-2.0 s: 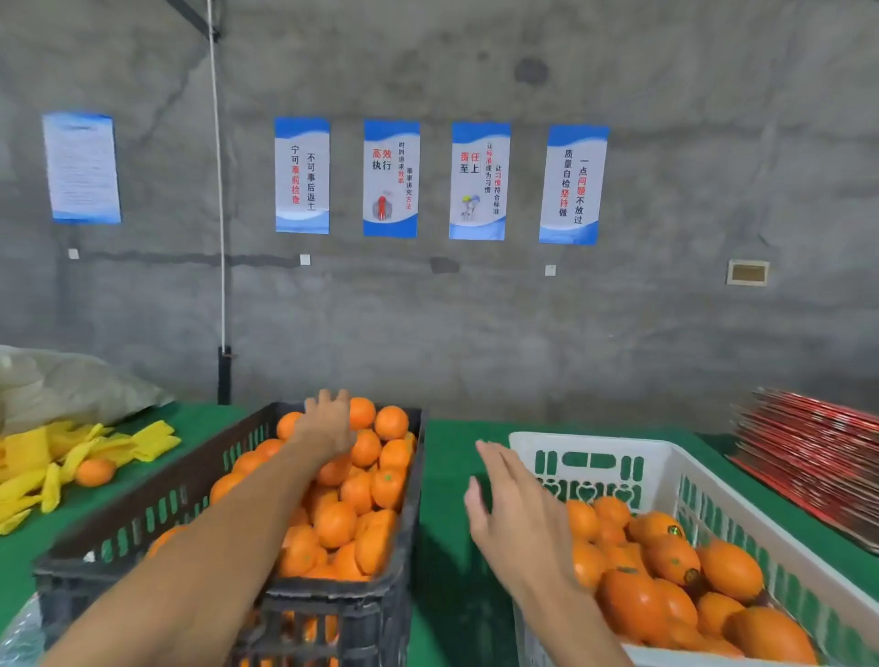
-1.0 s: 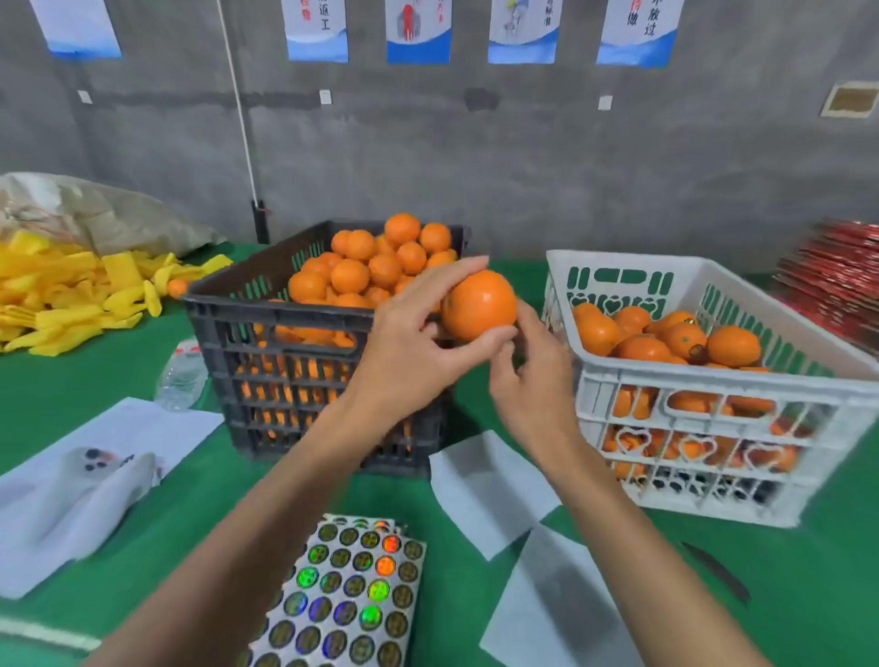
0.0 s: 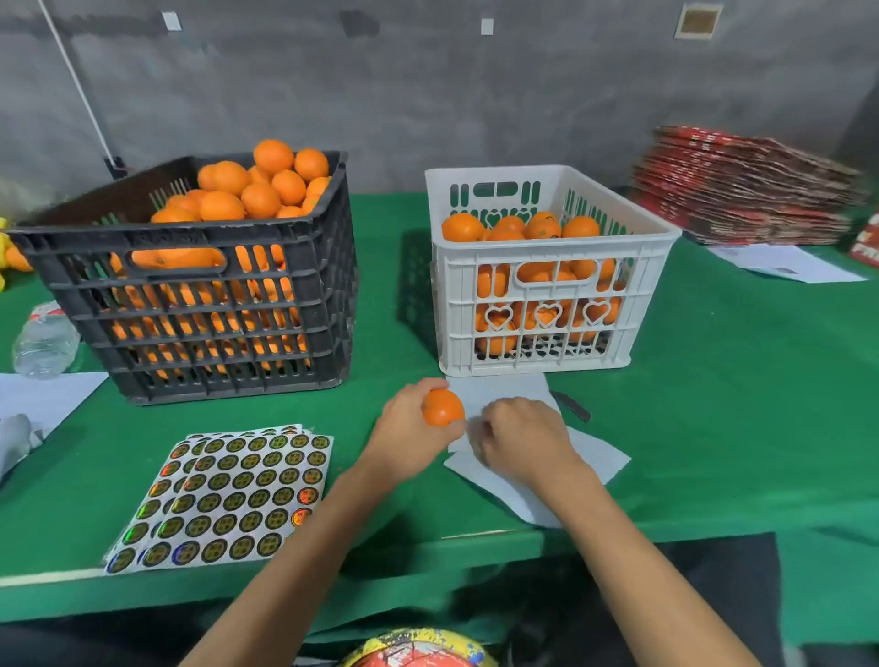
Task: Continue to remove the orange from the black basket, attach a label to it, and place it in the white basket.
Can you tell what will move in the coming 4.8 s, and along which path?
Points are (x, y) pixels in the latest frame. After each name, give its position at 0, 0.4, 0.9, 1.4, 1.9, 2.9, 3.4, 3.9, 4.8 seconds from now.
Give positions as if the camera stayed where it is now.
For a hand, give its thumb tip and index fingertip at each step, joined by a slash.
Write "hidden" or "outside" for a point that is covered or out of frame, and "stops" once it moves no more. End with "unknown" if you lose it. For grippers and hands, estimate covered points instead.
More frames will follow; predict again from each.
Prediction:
orange: (441, 408) (498, 402) (327, 390) (280, 400) (364, 387) (360, 389) (392, 201) hidden hidden
sheet of round stickers: (231, 501) (231, 501) (231, 501) (335, 463) (408, 421) (406, 423) (385, 376) stops
white backing sheet: (501, 393) (543, 391) (475, 316) stops
white backing sheet: (543, 470) (612, 440) stops
left hand: (464, 421)/(446, 381) (525, 410)/(503, 373) (343, 401)/(326, 355) (302, 404)/(285, 370) (389, 388)/(367, 362) (379, 386)/(355, 360) (395, 249)/(370, 162) (239, 224)/(215, 193) (386, 341)/(364, 280)
right hand: (480, 423)/(497, 437) (538, 407)/(541, 411) (345, 406)/(343, 396) (319, 457)/(327, 397) (397, 421)/(399, 398) (403, 382)/(403, 392) (366, 222)/(406, 178) (413, 201)/(406, 185) (380, 309)/(383, 290)

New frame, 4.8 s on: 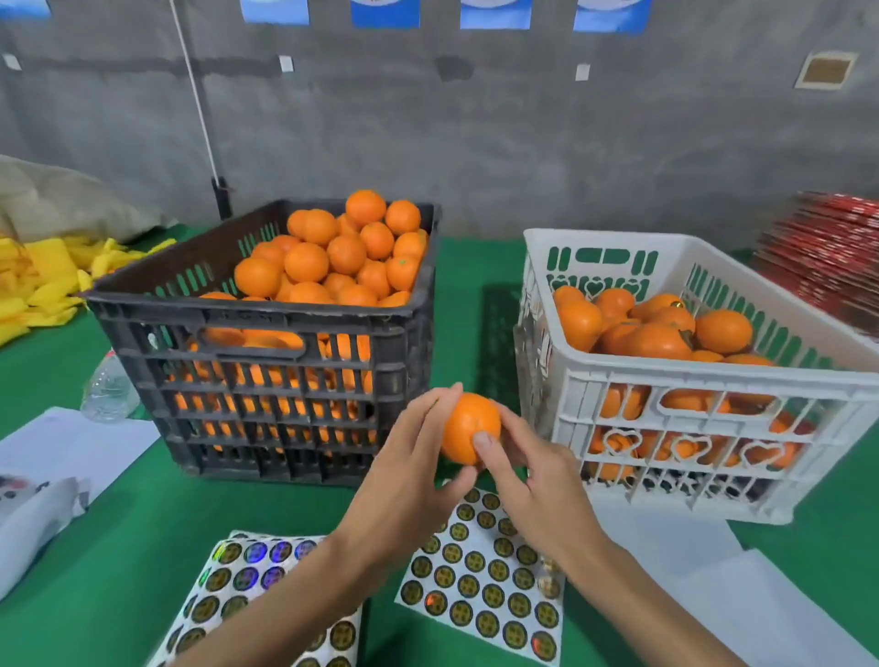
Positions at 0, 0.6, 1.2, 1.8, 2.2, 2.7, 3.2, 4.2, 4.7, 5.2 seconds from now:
orange: (470, 428) (458, 493) (457, 487) (555, 251) hidden hidden hidden hidden hidden hidden
orange: hidden hidden hidden hidden hidden (349, 268) (477, 394) (465, 500) (464, 479) (548, 258)
sheet of round stickers: (483, 575) (484, 562) (501, 518) (501, 518) (501, 518) (501, 518) (501, 518) (472, 564) (497, 528) (497, 528)
left hand: (479, 469)/(462, 388) (463, 521)/(451, 456) (465, 513)/(452, 452) (495, 277)/(494, 209) (346, 324)/(320, 287) (362, 288)/(339, 259) (512, 411)/(483, 343) (478, 511)/(463, 452) (482, 496)/(463, 433) (501, 274)/(504, 206)
right hand: (481, 438)/(481, 399) (480, 536)/(482, 509) (503, 471)/(494, 475) (543, 266)/(578, 233) (562, 286)/(580, 240) (538, 287)/(549, 239) (474, 429)/(501, 357) (478, 514)/(483, 500) (488, 460)/(482, 459) (542, 252)/(571, 214)

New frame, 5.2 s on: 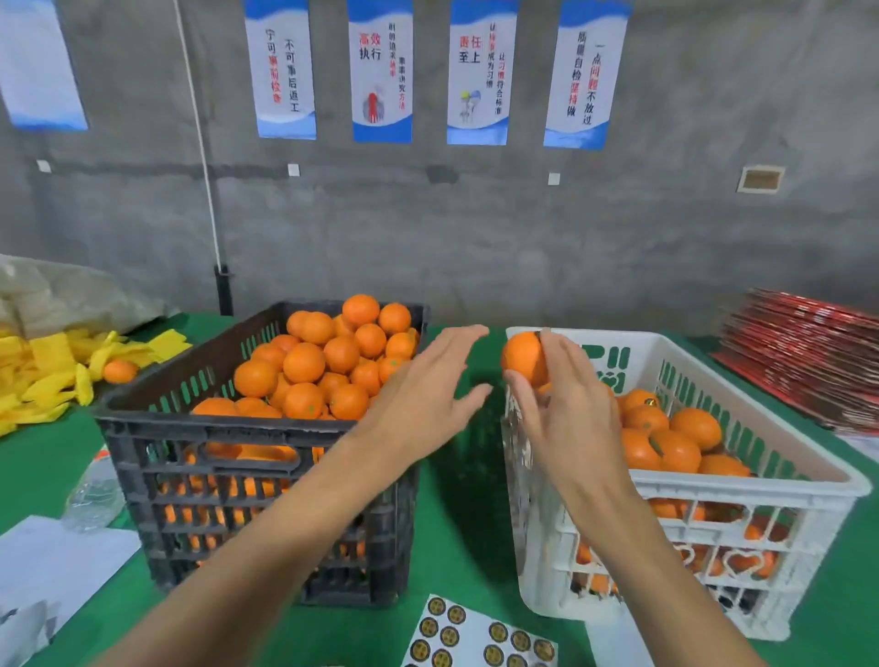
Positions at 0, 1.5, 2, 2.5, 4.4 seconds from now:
orange: (527, 359) (619, 384) stops
orange: hidden (452, 417) (442, 591) (439, 591) hidden
sheet of round stickers: (478, 640) (478, 640) outside outside hidden
left hand: (482, 387)/(483, 328) (465, 446)/(451, 386) (449, 621)/(445, 565) (444, 628)/(453, 568) (304, 392)/(295, 383)
right hand: (517, 371)/(540, 337) (466, 446)/(479, 398) (463, 652)/(482, 604) (472, 631)/(478, 621) (440, 399)/(440, 365)

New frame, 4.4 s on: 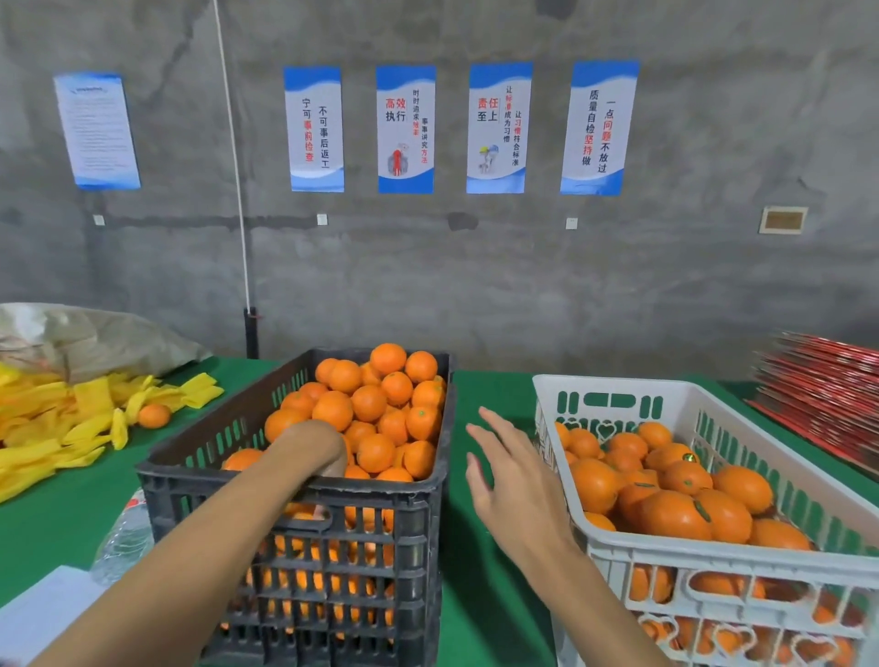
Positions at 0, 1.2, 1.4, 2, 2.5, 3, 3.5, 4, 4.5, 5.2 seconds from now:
orange: hidden (481, 649) (472, 645) (473, 647) (473, 645) (537, 462) hidden hidden hidden hidden
orange: hidden hidden hidden hidden hidden hidden hidden (404, 389) (493, 580) (474, 652)
left hand: (335, 445)/(326, 435) (497, 664)/(477, 608) (489, 657)/(467, 605) (491, 657)/(466, 603) (490, 652)/(464, 599) (533, 513)/(509, 424) (349, 417)/(338, 410) (421, 423)/(404, 370) (496, 629)/(509, 556) outside/(482, 609)
right hand: (472, 456)/(471, 420) outside outside outside (515, 666)/outside (517, 475)/(546, 440) (585, 431)/(599, 393) (507, 450)/(504, 410) (504, 626)/(518, 562) outside

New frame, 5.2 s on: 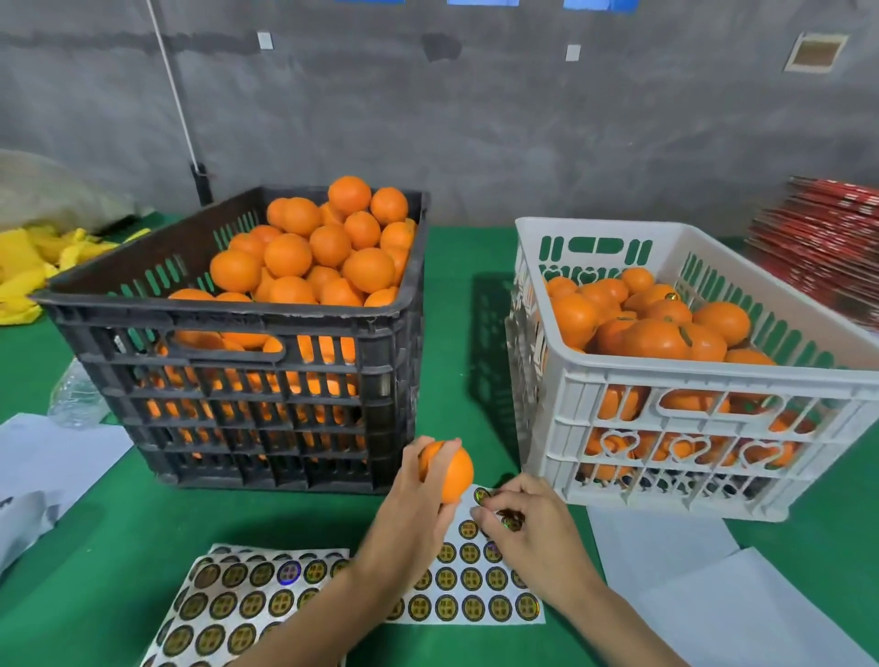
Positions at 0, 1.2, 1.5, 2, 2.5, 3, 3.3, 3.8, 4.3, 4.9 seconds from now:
orange: (446, 470) (585, 320) (629, 274) stops
orange: hidden hidden hidden (474, 237) (458, 473) (450, 481) (447, 480) (445, 479) (454, 437) (630, 236)
sheet of round stickers: (464, 561) (474, 488) (474, 488) (474, 488) (474, 488) (484, 551) (485, 557) (479, 574) (474, 561) (474, 561)
left hand: (458, 492)/(453, 434) (371, 253)/(382, 221) (361, 295)/(366, 272) (488, 264)/(465, 170) (482, 487)/(462, 429) (476, 501)/(464, 444) (477, 501)/(458, 441) (471, 503)/(460, 447) (481, 454)/(462, 399) (363, 286)/(366, 279)
right hand: (474, 508)/(476, 509) (595, 241)/(615, 191) (572, 261)/(580, 222) (493, 271)/(524, 210) (493, 483)/(476, 459) (475, 488)/(474, 479) (473, 487)/(474, 475) (479, 483)/(476, 491) (474, 445)/(471, 425) (617, 255)/(613, 184)

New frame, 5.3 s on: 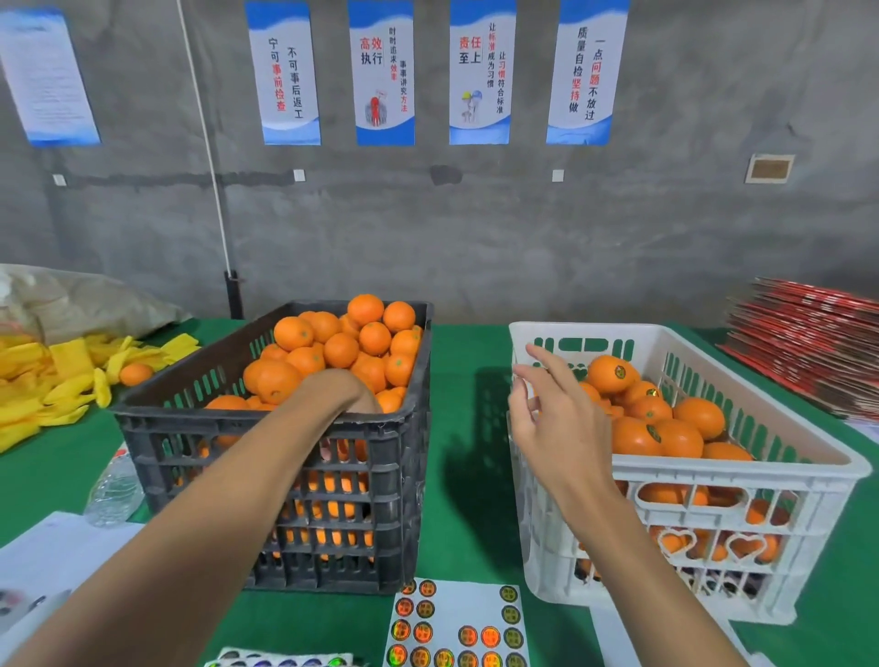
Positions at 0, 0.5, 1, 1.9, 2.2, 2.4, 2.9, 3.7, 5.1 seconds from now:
orange: hidden (422, 334) (457, 552) (441, 556) (444, 555) (446, 559) (444, 485) hidden hidden
orange: hidden hidden hidden hidden hidden hidden hidden (388, 390) (449, 572)
sheet of round stickers: (456, 627) (456, 627) (456, 627) (448, 647) (451, 650) (464, 655) (466, 613) (466, 613) (467, 661)
left hand: (373, 436)/(363, 427) (443, 370)/(410, 315) (476, 584)/(459, 518) (459, 567)/(437, 523) (461, 567)/(439, 523) (464, 571)/(442, 523) (462, 505)/(442, 448) (387, 406)/(401, 385) (472, 604)/(444, 534)
right hand: (522, 384)/(517, 371) (451, 390)/(472, 346) (466, 572)/(468, 533) (453, 641)/(462, 618) (461, 626)/(459, 631) (474, 602)/(467, 610) (466, 490)/(463, 457) (537, 369)/(544, 331) (480, 648)/(486, 627)

